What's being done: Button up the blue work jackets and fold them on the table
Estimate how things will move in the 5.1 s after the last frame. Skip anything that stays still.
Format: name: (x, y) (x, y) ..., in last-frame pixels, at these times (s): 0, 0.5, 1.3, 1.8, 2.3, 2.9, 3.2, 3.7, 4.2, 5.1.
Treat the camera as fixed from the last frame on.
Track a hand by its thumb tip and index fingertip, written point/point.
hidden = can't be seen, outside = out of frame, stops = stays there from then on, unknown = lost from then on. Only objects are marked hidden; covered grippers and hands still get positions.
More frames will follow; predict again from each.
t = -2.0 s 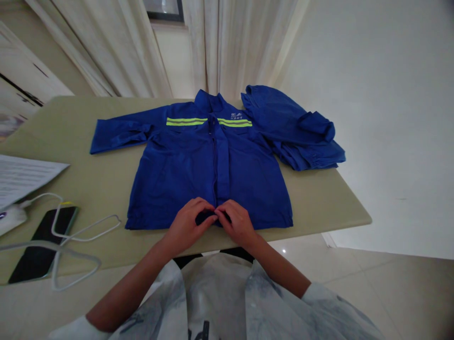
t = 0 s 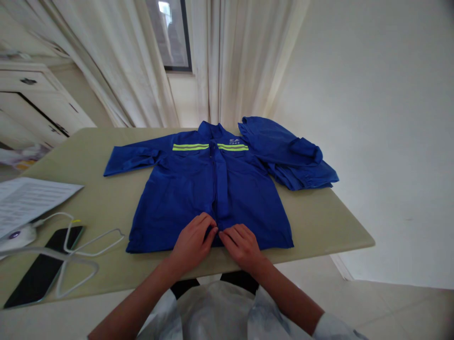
blue work jacket with reflective stripes: (214, 184) (216, 179) (214, 175) (213, 175) (212, 175) (212, 175) (212, 174) (211, 175) (211, 174) (212, 179)
left hand: (215, 228)/(216, 231) (218, 189)/(218, 193) (214, 189)/(215, 193) (214, 189)/(214, 194) (215, 190)/(214, 196) (215, 190)/(214, 196) (215, 190)/(212, 198) (216, 192)/(213, 201) (214, 189)/(213, 195) (220, 196)/(220, 202)
right hand: (221, 236)/(219, 237) (223, 191)/(224, 195) (221, 195)/(218, 197) (222, 196)/(217, 197) (223, 195)/(217, 195) (222, 195)/(217, 195) (223, 195)/(217, 194) (222, 197)/(216, 196) (221, 196)/(217, 194) (226, 200)/(220, 201)

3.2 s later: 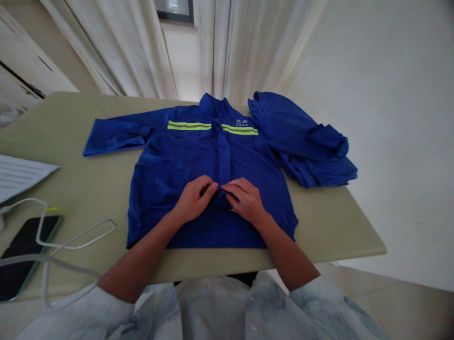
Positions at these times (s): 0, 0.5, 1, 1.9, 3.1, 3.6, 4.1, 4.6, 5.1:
blue work jacket with reflective stripes: (214, 164) (214, 165) (213, 165) (214, 172) (211, 176) stops
left hand: (218, 184)/(213, 193) (218, 187)/(214, 198) (217, 184)/(215, 190) (224, 195)/(223, 201) (209, 228)/(217, 226) (207, 236)/(214, 236) (212, 233)/(215, 231) stops
right hand: (227, 191)/(220, 189) (225, 192)/(217, 191) (224, 193)/(219, 190) (230, 198)/(223, 199) (226, 227)/(218, 224) (219, 237)/(214, 230) (223, 234)/(214, 228) (220, 233)/(213, 229) (223, 232)/(218, 229)

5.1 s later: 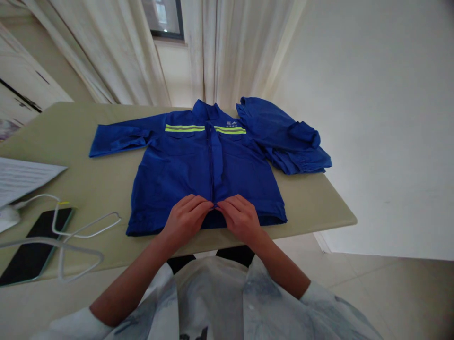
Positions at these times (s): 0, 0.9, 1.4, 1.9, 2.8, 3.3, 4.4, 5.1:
blue work jacket with reflective stripes: (209, 164) (210, 164) (210, 165) (209, 164) (209, 164) (208, 170) (208, 176) (204, 170)
left hand: (209, 208)/(214, 207) (207, 218)/(216, 212) (209, 208)/(220, 199) (224, 200)/(227, 183) (221, 200)/(222, 183) (209, 205)/(211, 185) (194, 152)/(189, 143) (194, 148)/(189, 145)
right hand: (219, 208)/(215, 208) (217, 216)/(217, 217) (214, 232)/(218, 232) (215, 234)/(214, 235) (215, 234)/(214, 233) (232, 215)/(239, 224) (237, 154)/(239, 158) (219, 123)/(217, 121)

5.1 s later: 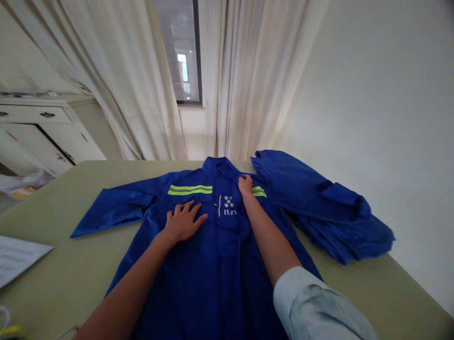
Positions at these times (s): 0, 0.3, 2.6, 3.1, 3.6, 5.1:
blue work jacket with reflective stripes: (216, 240) (218, 237) hidden (215, 246) (214, 245) (212, 262)
left hand: (205, 213)/(200, 206) (205, 176)/(203, 168) unknown
right hand: (234, 178)/(231, 175) (222, 180)/(219, 178) unknown

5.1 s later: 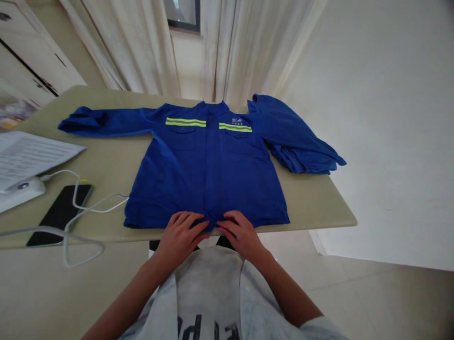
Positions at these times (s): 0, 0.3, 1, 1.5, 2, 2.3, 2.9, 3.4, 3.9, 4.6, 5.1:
left hand: (205, 231)/(208, 222) (208, 224)/(209, 223) (216, 222)/(218, 222) (214, 226)/(216, 223) (212, 218)/(213, 217) (212, 220)/(213, 220) (211, 221)/(211, 224) (209, 220)/(213, 223) (208, 226)/(214, 225) stops
right hand: (219, 229)/(216, 222) (222, 222)/(218, 220) (221, 224)/(221, 221) (224, 220)/(220, 217) (220, 219)/(217, 215) (221, 219)/(216, 215) (219, 220)/(216, 219) (219, 218)/(217, 220) (217, 223)/(217, 223) (215, 224)/(213, 222) (214, 222)/(210, 217)

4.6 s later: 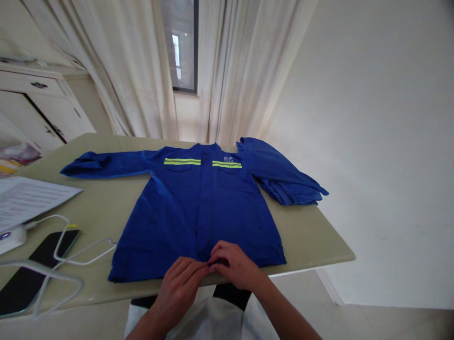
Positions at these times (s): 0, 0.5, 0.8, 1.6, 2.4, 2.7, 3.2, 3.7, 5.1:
left hand: (201, 272)/(211, 270) (201, 275)/(209, 272) (202, 279)/(209, 274) (200, 285)/(206, 282) (199, 282)/(206, 278) (199, 277)/(206, 275) (200, 276)/(209, 267) (201, 273)/(208, 265) (201, 268)/(209, 260)
right hand: (210, 270)/(206, 268) (207, 267)/(204, 261) (208, 262)/(198, 256) (205, 283)/(201, 264) (204, 271)/(204, 272) (204, 260)/(208, 257) (206, 259)/(204, 259) (207, 259)/(208, 258) (205, 243)/(206, 243)

